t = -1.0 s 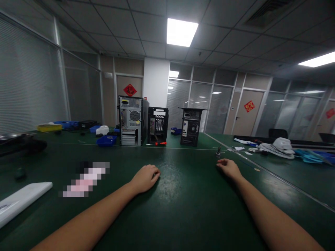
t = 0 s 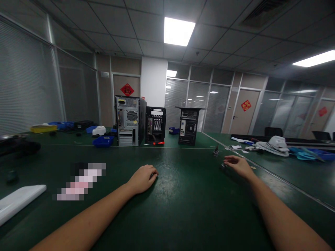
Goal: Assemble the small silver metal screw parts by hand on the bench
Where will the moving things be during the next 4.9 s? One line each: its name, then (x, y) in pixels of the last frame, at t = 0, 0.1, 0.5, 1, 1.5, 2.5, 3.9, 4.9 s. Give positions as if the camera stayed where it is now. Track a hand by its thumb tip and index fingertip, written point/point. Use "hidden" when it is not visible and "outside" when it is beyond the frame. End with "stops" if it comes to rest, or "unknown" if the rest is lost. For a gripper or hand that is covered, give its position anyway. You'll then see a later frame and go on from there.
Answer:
small silver metal nut fitting: (224, 165) (224, 165) (224, 165) (225, 165) (193, 168) (172, 182) (219, 161) (222, 164)
left hand: (158, 175)/(159, 177) (158, 175)/(159, 177) (158, 175)/(159, 177) (158, 176)/(159, 177) (164, 180)/(165, 179) (171, 185)/(169, 192) (159, 176)/(159, 174) (159, 177)/(159, 174)
right hand: (225, 164)/(224, 159) (226, 164)/(224, 159) (224, 165)/(223, 163) (222, 169)/(224, 164) (195, 173)/(190, 163) (171, 190)/(164, 179) (219, 160)/(217, 158) (225, 161)/(220, 158)

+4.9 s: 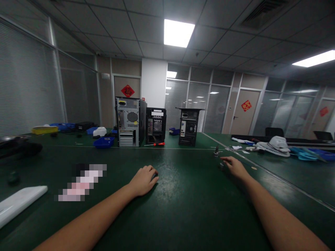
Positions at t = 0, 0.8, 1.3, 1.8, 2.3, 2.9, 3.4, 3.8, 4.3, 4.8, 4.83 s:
small silver metal nut fitting: (222, 165) (222, 165) (223, 166) (212, 164) (176, 180) (173, 178) (176, 182) (178, 180) (207, 163) (221, 165) (221, 165)
small silver metal threaded screw part: hidden hidden hidden (154, 177) (166, 180) (166, 181) (170, 184) (168, 184) hidden hidden hidden
left hand: (160, 177)/(159, 175) (160, 178)/(159, 175) (160, 178)/(159, 175) (160, 179)/(159, 175) (169, 184)/(171, 181) (169, 184)/(169, 185) (171, 185)/(172, 188) (172, 186)/(174, 189) (163, 179)/(164, 179) (153, 174)/(153, 174) (153, 175)/(153, 174)
right hand: (225, 162)/(221, 159) (222, 163)/(221, 163) (221, 163)/(223, 165) (212, 168)/(210, 162) (176, 187)/(171, 174) (173, 184)/(168, 174) (174, 188)/(171, 183) (177, 186)/(172, 182) (209, 166)/(206, 164) (222, 167)/(219, 166) (222, 167)/(219, 165)

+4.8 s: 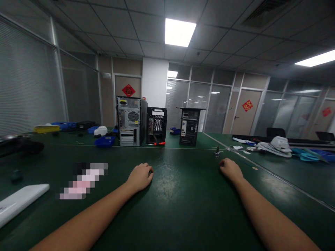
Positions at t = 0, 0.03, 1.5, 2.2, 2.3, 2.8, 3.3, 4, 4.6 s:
small silver metal nut fitting: (221, 165) (221, 165) (226, 166) (226, 166) (226, 166) (226, 166) (225, 167) (186, 172) (176, 178)
small silver metal threaded screw part: hidden hidden (151, 172) (152, 172) (152, 172) (151, 173) (151, 172) (160, 179) (163, 180)
left hand: (154, 174)/(154, 173) (154, 174)/(154, 173) (154, 175)/(154, 172) (154, 175)/(154, 173) (154, 175)/(154, 173) (154, 175)/(154, 173) (154, 175)/(154, 173) (165, 181)/(167, 178) (168, 181)/(168, 182)
right hand: (223, 167)/(220, 165) (223, 167)/(220, 165) (230, 160)/(230, 159) (229, 161)/(228, 159) (229, 161)/(228, 159) (228, 161)/(227, 161) (223, 163)/(226, 163) (184, 178)/(181, 163) (178, 182)/(170, 171)

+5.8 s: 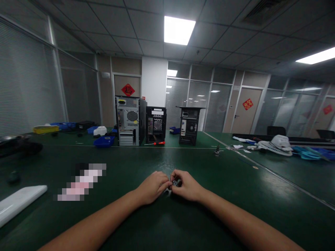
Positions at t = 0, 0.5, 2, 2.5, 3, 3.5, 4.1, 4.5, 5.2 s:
small silver metal nut fitting: (176, 183) (195, 166) (226, 166) (225, 166) (225, 166) (225, 166) (225, 166) (221, 163) (173, 181)
small silver metal threaded screw part: (169, 187) (160, 182) hidden hidden hidden hidden hidden hidden (167, 184)
left hand: (172, 184)/(169, 189) (164, 178)/(161, 182) (152, 174)/(152, 174) (152, 174)/(153, 174) (152, 174)/(153, 173) (151, 174)/(153, 173) (152, 174)/(153, 173) (152, 174)/(153, 174) (169, 183)/(170, 186)
right hand: (172, 189)/(171, 184) (191, 169)/(190, 166) (227, 161)/(227, 160) (225, 161)/(227, 160) (224, 160)/(226, 160) (224, 161)/(225, 161) (223, 161)/(225, 163) (219, 165)/(219, 161) (173, 190)/(165, 174)

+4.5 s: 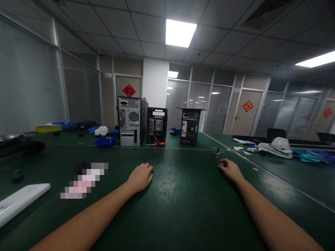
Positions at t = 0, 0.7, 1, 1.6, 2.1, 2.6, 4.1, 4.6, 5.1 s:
small silver metal nut fitting: (221, 165) (174, 180) (182, 174) (174, 182) (175, 182) (177, 182) (221, 167) stops
left hand: (153, 174)/(154, 174) (170, 183)/(171, 185) (170, 185)/(169, 185) (171, 186)/(170, 188) (172, 186)/(170, 189) (173, 185)/(171, 187) (164, 172)/(168, 167) unknown
right hand: (220, 166)/(220, 162) (175, 189)/(166, 173) (181, 179)/(177, 168) (173, 190)/(169, 181) (173, 190)/(171, 182) (174, 187)/(168, 181) (225, 159)/(223, 156) (222, 162)/(221, 160) (221, 162)/(222, 162)

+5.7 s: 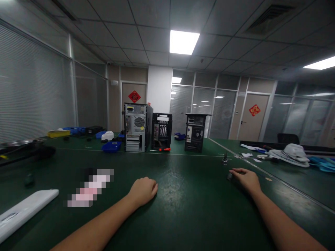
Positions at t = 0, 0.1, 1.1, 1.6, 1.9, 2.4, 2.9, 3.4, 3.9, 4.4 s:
small silver metal nut fitting: (230, 176) (230, 176) (223, 172) (168, 176) (172, 183) (175, 172) (174, 184) (182, 172) (228, 170) (232, 173)
small silver metal threaded screw part: hidden hidden hidden (164, 180) (164, 181) (164, 182) (168, 187) (164, 182) hidden hidden
left hand: (158, 184)/(153, 192) (158, 184)/(153, 193) (159, 184)/(154, 189) (166, 180)/(165, 184) (168, 182)/(167, 185) (167, 182)/(166, 181) (170, 183)/(169, 185) (167, 182)/(164, 185) (165, 179)/(160, 186) (166, 179)/(160, 187)
right hand: (232, 171)/(233, 172) (231, 171)/(233, 172) (223, 171)/(220, 171) (171, 182)/(167, 173) (169, 190)/(166, 176) (174, 175)/(172, 168) (172, 185)/(170, 179) (183, 172)/(181, 173) (228, 167)/(226, 170) (234, 163)/(234, 162)

